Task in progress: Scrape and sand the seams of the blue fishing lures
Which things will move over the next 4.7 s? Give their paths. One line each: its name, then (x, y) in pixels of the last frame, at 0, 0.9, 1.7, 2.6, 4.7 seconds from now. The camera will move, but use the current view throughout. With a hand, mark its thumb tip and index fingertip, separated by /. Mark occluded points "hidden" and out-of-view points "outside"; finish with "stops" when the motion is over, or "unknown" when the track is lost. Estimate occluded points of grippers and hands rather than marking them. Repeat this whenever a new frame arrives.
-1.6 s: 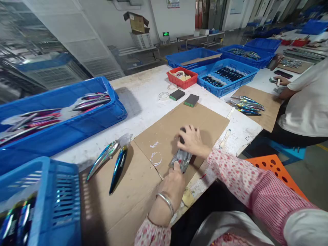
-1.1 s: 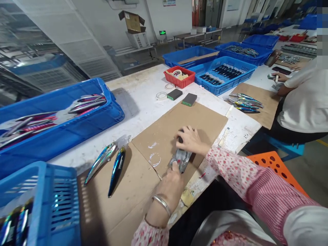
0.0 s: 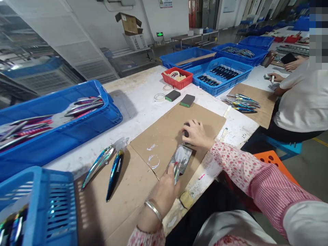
gray and green sanding sponge: (188, 132) (190, 138) (174, 147) (187, 143) (187, 129)
left hand: (176, 179)/(175, 164) (169, 174)/(174, 161) (167, 173)/(170, 168) (167, 173)/(170, 169) (178, 174)/(173, 161)
right hand: (181, 139)/(180, 135) (183, 144)/(183, 137) (175, 152)/(174, 147) (179, 149)/(178, 145) (180, 132)/(180, 127)

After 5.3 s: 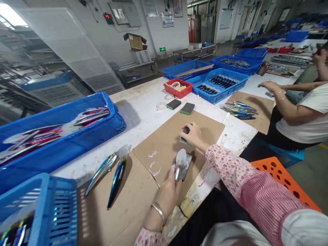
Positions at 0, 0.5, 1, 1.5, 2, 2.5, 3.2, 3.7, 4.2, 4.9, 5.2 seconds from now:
blue fishing lure with silver belly: (178, 172) (180, 172) (180, 172) (178, 172) (178, 173) (177, 172) (177, 173) (177, 173) (179, 175) (182, 181) (181, 174)
gray and green sanding sponge: (186, 135) (185, 135) (184, 146) (189, 142) (192, 139) (202, 136) (202, 136) (198, 141) (185, 153) (182, 160) (187, 140)
right hand: (179, 133)/(180, 129) (178, 138)/(179, 134) (175, 147)/(176, 144) (181, 138)/(181, 136) (186, 137)/(187, 133) (186, 149)/(184, 150) (185, 150)/(186, 153) (192, 151)/(189, 138) (176, 151)/(177, 144) (173, 165)/(175, 148) (179, 136)/(180, 133)

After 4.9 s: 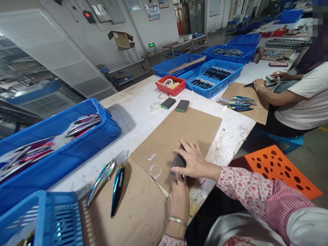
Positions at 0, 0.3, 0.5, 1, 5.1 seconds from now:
blue fishing lure with silver belly: (183, 180) (182, 174) (183, 178) hidden hidden
gray and green sanding sponge: (181, 161) (185, 139) (181, 158) (177, 161) hidden
left hand: (182, 182)/(176, 169) (181, 182)/(176, 168) (180, 182)/(176, 168) (180, 179)/(176, 172) outside
right hand: (172, 167)/(173, 149) (175, 137)/(177, 133) (170, 167)/(173, 149) (167, 168)/(169, 150) unknown

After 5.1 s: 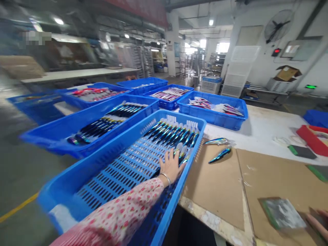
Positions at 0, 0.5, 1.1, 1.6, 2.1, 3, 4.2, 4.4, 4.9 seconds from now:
dark blue lure with gold head: (220, 155) (224, 149) (252, 181) (260, 209) (261, 212) (262, 212) (260, 212) (260, 209) (256, 206)
gray and green sanding sponge: hidden (321, 219) (326, 218) (304, 209) (296, 208) (301, 205) (298, 206) (313, 205) (325, 220)
left hand: (183, 161)/(178, 151) (228, 157)/(226, 146) (260, 186)/(256, 180) (267, 214)/(257, 206) (267, 216)/(256, 207) (268, 217)/(257, 207) (267, 217)/(257, 206) (267, 217)/(257, 206) (265, 212)/(254, 202)

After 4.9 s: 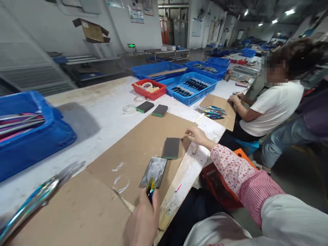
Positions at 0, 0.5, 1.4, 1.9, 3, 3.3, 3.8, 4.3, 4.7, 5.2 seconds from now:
white-handled scraper knife: (196, 145) (192, 146) (171, 169) (174, 169) (175, 176) (175, 176) (175, 175) (176, 174) stops
right hand: (188, 136)/(186, 135) (196, 149)/(191, 145) (162, 174)/(159, 172) (162, 178)/(164, 177) (161, 180)/(164, 179) (163, 179)/(165, 177) stops

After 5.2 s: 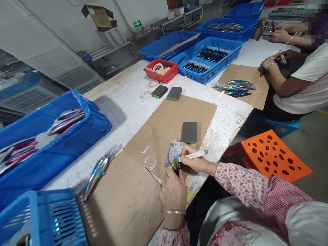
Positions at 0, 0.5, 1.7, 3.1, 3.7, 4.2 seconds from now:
white-handled scraper knife: (194, 155) (194, 154) (190, 151) (193, 159) (194, 164) (192, 166)
right hand: (181, 159)/(185, 158) (182, 158)/(185, 158) (178, 161)/(181, 162) (181, 162)/(183, 163) (181, 165)/(183, 166) (180, 168)/(182, 167)

